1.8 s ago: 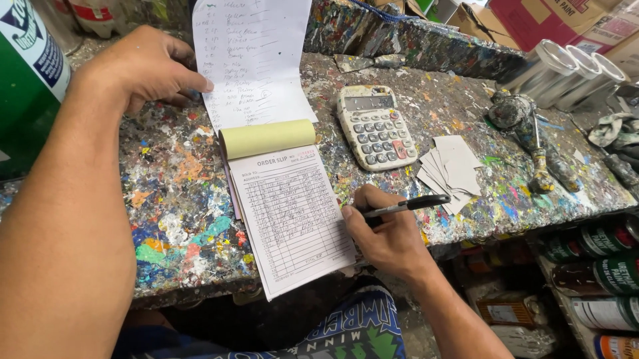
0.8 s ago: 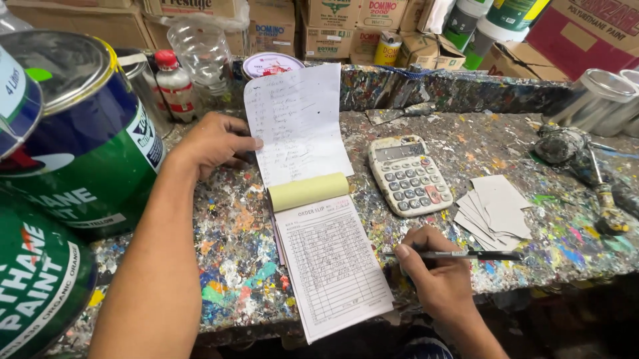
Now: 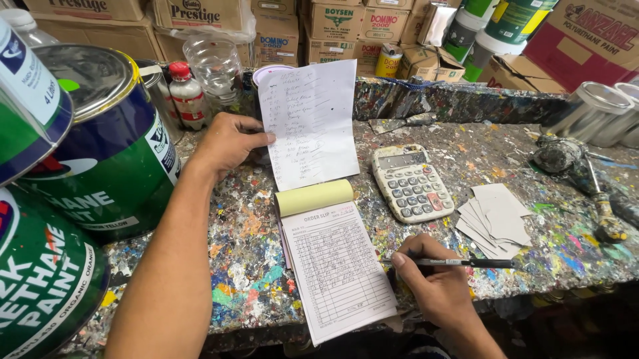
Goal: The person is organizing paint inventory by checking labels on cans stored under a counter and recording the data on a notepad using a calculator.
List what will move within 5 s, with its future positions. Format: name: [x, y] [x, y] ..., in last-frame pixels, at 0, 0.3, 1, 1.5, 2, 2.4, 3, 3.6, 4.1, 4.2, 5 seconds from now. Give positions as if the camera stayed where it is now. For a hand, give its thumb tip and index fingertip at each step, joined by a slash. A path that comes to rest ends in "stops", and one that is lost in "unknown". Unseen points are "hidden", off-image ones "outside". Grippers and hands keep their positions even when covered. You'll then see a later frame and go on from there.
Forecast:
white handwritten paper sheet: [310, 126] [312, 119] [306, 114] [316, 110] [321, 111] [316, 112] stops
black pen: [449, 262] [444, 268] [477, 226] [463, 202] [460, 237] [452, 258] [437, 235] [479, 239] [471, 255] [470, 254] [451, 242]
left hand: [274, 140]/[275, 131] [277, 136]/[277, 125] [270, 125]/[266, 114] [281, 120]/[279, 110] [283, 121]/[283, 113] [280, 122]/[279, 112] [281, 120]/[279, 110] [276, 124]/[279, 113] stops
right hand: [394, 255]/[399, 268] [392, 255]/[389, 254] [445, 198]/[430, 186] [440, 183]/[434, 181] [435, 213]/[424, 212] [423, 235]/[414, 227] [406, 210]/[398, 204] [450, 214]/[439, 208] [442, 229]/[435, 223] [441, 228]/[436, 223] [427, 222]/[415, 212]

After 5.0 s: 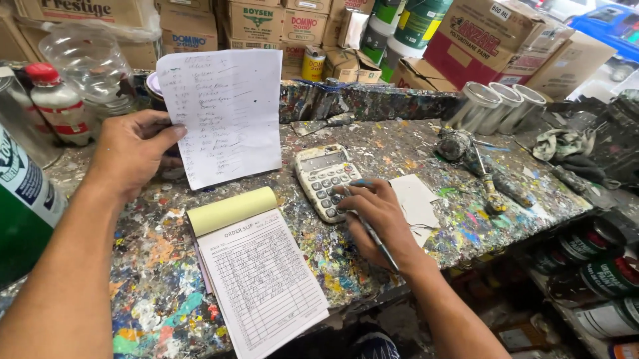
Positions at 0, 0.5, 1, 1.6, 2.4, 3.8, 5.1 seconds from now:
black pen: [373, 235] [377, 234] [392, 243] [393, 239] [386, 235] [393, 239] [393, 240]
right hand: [351, 219]/[339, 210] [350, 214]/[344, 210] [362, 221]/[357, 219] [365, 219]/[357, 218] [359, 213]/[350, 213] [372, 220]/[363, 219] [368, 219]/[362, 220]

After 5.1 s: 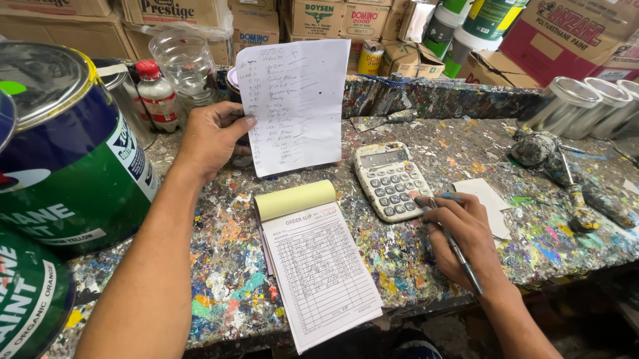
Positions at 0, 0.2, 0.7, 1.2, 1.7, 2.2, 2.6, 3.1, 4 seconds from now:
black pen: [455, 248] [454, 247] [456, 249] [458, 246] [436, 237] [459, 234] [476, 236] [473, 237] [449, 205]
right hand: [428, 223]/[421, 223] [429, 223]/[421, 224] [430, 225]/[421, 224] [429, 222]/[421, 221] [414, 215]/[403, 212] [433, 210]/[423, 209] [448, 208]/[440, 211] [445, 209]/[435, 213] [424, 187]/[417, 186]

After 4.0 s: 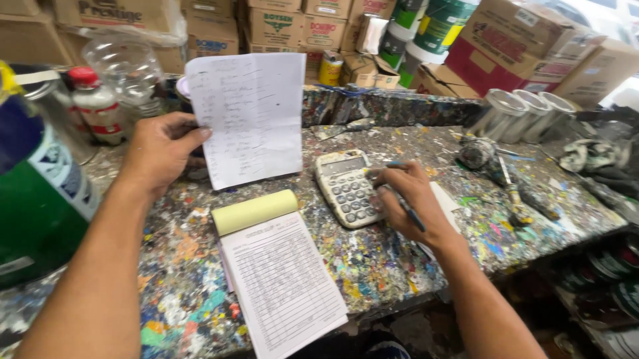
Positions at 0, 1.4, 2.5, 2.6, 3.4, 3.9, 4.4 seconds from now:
black pen: [405, 207] [395, 235] [416, 248] [416, 248] [398, 239] [416, 244] [414, 251]
right hand: [382, 191]/[376, 191] [368, 211]/[358, 213] [393, 227]/[383, 230] [393, 227]/[383, 229] [372, 216]/[363, 218] [391, 220]/[383, 221] [389, 226]/[380, 227]

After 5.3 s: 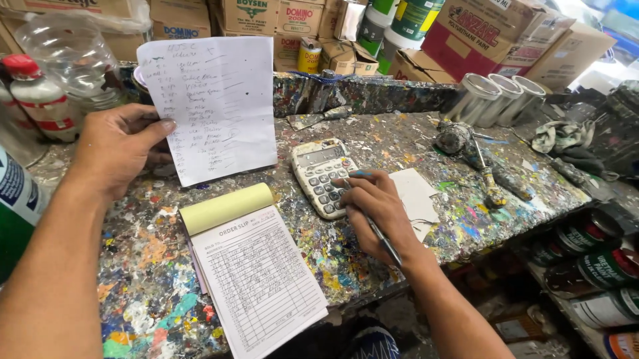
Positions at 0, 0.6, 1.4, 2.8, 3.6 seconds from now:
black pen: [378, 232] [393, 249] [391, 237] [398, 246] [402, 238]
left hand: [174, 127]/[173, 114] [172, 126]/[172, 114] [176, 123]/[173, 113] [172, 126]/[171, 115] [169, 137]/[165, 125]
right hand: [351, 207]/[345, 210] [364, 221]/[355, 222] [366, 214]/[358, 216] [370, 218]/[362, 217] [381, 212]/[370, 209]

